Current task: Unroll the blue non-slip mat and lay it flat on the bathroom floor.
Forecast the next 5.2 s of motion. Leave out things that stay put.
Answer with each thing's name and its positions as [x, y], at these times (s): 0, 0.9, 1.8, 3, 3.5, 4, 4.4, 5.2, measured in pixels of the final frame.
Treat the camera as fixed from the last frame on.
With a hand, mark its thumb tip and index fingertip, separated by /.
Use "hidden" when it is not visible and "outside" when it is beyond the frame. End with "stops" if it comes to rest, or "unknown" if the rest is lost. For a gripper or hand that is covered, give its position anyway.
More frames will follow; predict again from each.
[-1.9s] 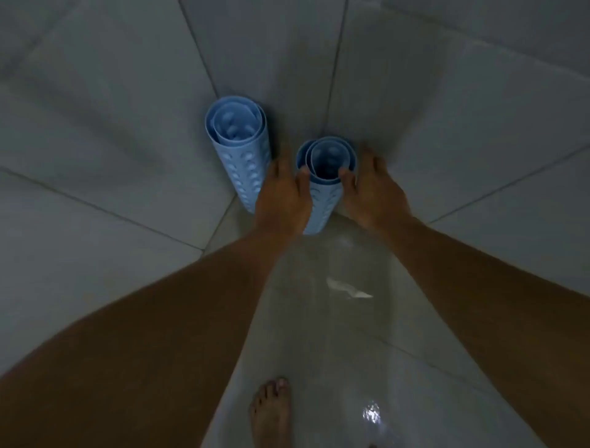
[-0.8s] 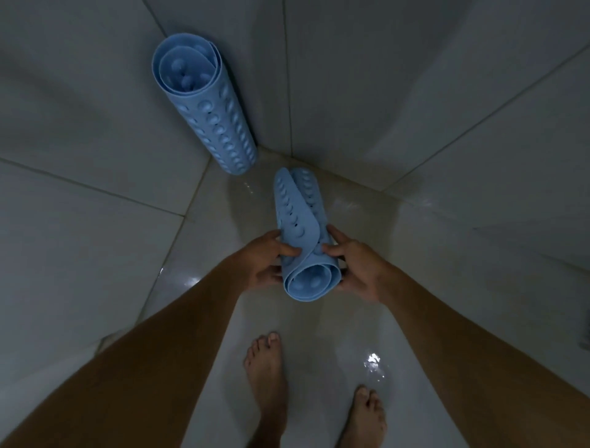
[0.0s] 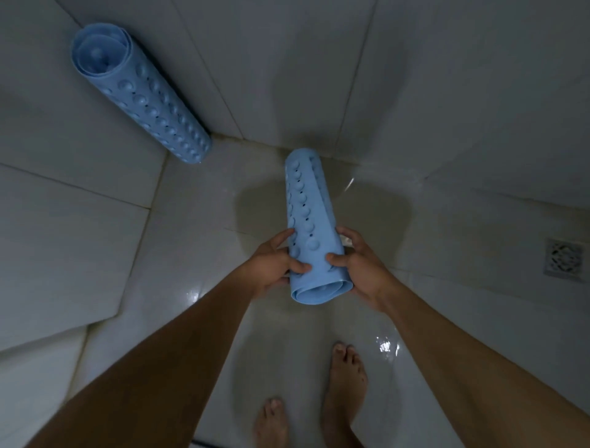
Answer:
blue non-slip bath mat: [313, 228] [350, 266] [346, 267] [330, 266] [335, 264] [336, 264] [344, 268] [345, 266]
left hand: [311, 271]/[296, 231] [347, 272]/[339, 274] [339, 264]/[329, 237] [331, 281]/[321, 255] [328, 275]/[319, 249] [338, 278]/[319, 251] [357, 283]/[350, 260] [374, 292]/[374, 267]
right hand: [323, 261]/[331, 232] [351, 316]/[358, 286] [349, 280]/[367, 260] [339, 283]/[353, 260] [361, 282]/[366, 259] [352, 286]/[370, 264] [386, 289]/[406, 268] [392, 295]/[425, 277]

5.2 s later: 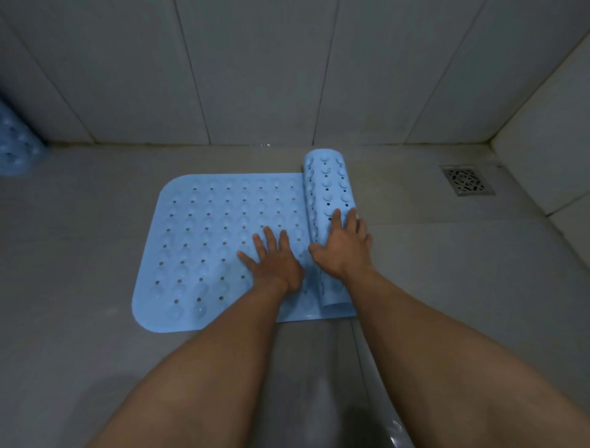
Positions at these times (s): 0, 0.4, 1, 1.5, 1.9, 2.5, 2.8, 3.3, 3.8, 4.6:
blue non-slip bath mat: [249, 242] [263, 245] [284, 245] [300, 245] [295, 247] [309, 243] stops
left hand: [295, 260]/[283, 228] [319, 253]/[309, 232] [374, 255]/[359, 231] [385, 255]/[376, 230] [389, 256]/[373, 230] [361, 241]/[348, 217] [274, 219]/[260, 197] [217, 201]/[208, 181] [221, 200]/[211, 181] [222, 201]/[205, 179]
right hand: [313, 243]/[340, 208] [359, 241]/[363, 222] [405, 250]/[414, 223] [423, 256]/[427, 237] [413, 262]/[426, 239] [393, 244]/[404, 221] [322, 221]/[327, 197] [247, 204]/[254, 185] [240, 201]/[243, 181] [242, 199]/[243, 180]

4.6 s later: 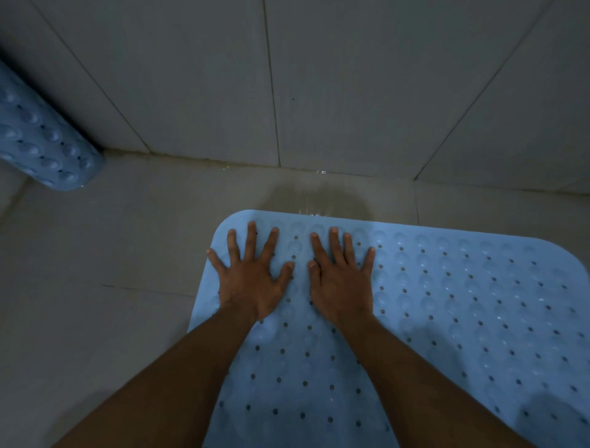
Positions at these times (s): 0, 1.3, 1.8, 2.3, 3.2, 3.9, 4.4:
left hand: [288, 261]/[271, 226] [480, 282]/[450, 240] [482, 281]/[451, 238] [436, 286]/[416, 247] [263, 359]/[239, 314] [279, 353]/[258, 309] [376, 369]/[356, 318]
right hand: [314, 261]/[317, 231] [503, 284]/[519, 255] [505, 283]/[520, 255] [481, 308]/[511, 280] [312, 366]/[335, 328] [312, 367]/[321, 330] [448, 381]/[461, 337]

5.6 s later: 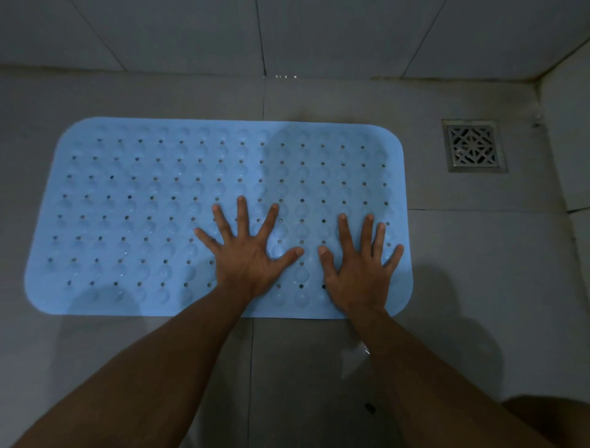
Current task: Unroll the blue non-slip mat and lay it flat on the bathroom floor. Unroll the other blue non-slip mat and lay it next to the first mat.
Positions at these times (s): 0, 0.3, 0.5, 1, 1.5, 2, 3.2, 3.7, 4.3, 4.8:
left hand: [298, 246]/[269, 202] [299, 249]/[272, 204] [289, 247]/[268, 205] [72, 184]/[53, 133] outside outside outside outside outside outside
right hand: [326, 250]/[349, 218] [334, 246]/[348, 217] [329, 244]/[346, 215] [151, 166]/[185, 125] outside outside outside outside outside outside

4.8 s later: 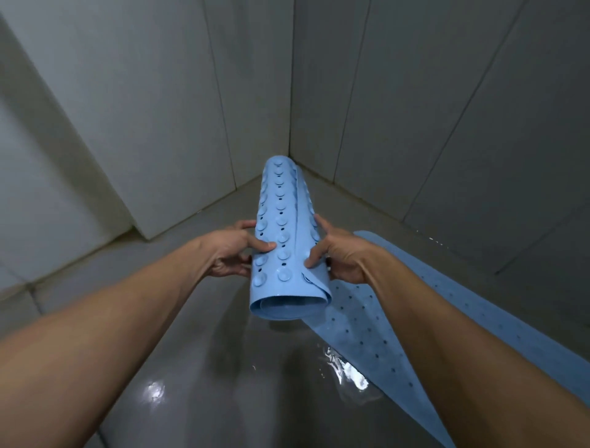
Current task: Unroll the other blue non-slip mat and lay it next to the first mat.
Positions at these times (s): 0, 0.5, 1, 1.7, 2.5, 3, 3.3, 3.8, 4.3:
blue non-slip bath mat: [287, 238] [322, 283] [354, 340] [320, 443] [320, 438] [326, 443] [331, 439] outside outside
left hand: [276, 251]/[268, 226] [276, 312]/[286, 271] [320, 423]/[335, 361] outside outside/[302, 442] outside/[292, 435] outside/[292, 432] outside outside/[303, 444]
right hand: [308, 269]/[305, 216] [310, 352]/[339, 269] outside/[392, 381] outside outside outside outside outside outside

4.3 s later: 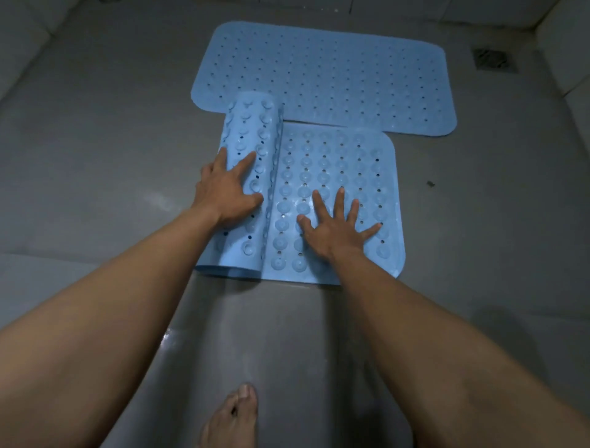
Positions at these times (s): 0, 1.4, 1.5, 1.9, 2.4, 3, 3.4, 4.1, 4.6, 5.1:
blue non-slip bath mat: [302, 194] [313, 200] [313, 202] [329, 204] [316, 205] [308, 202] [303, 201] [314, 203] stops
left hand: [259, 193]/[249, 148] [242, 206]/[233, 170] [235, 204]/[229, 169] [244, 203]/[234, 162] [226, 198]/[206, 165] [228, 200]/[202, 170] [229, 201]/[205, 173] [230, 198]/[205, 170] [224, 140]/[207, 120] [235, 142]/[216, 120]
right hand: [300, 215]/[317, 191] [279, 217]/[307, 190] [281, 218]/[308, 190] [302, 220]/[331, 193] [279, 214]/[308, 186] [293, 213]/[319, 186] [295, 214]/[321, 186] [295, 211]/[322, 183] [271, 153]/[288, 132] [276, 146]/[290, 124]

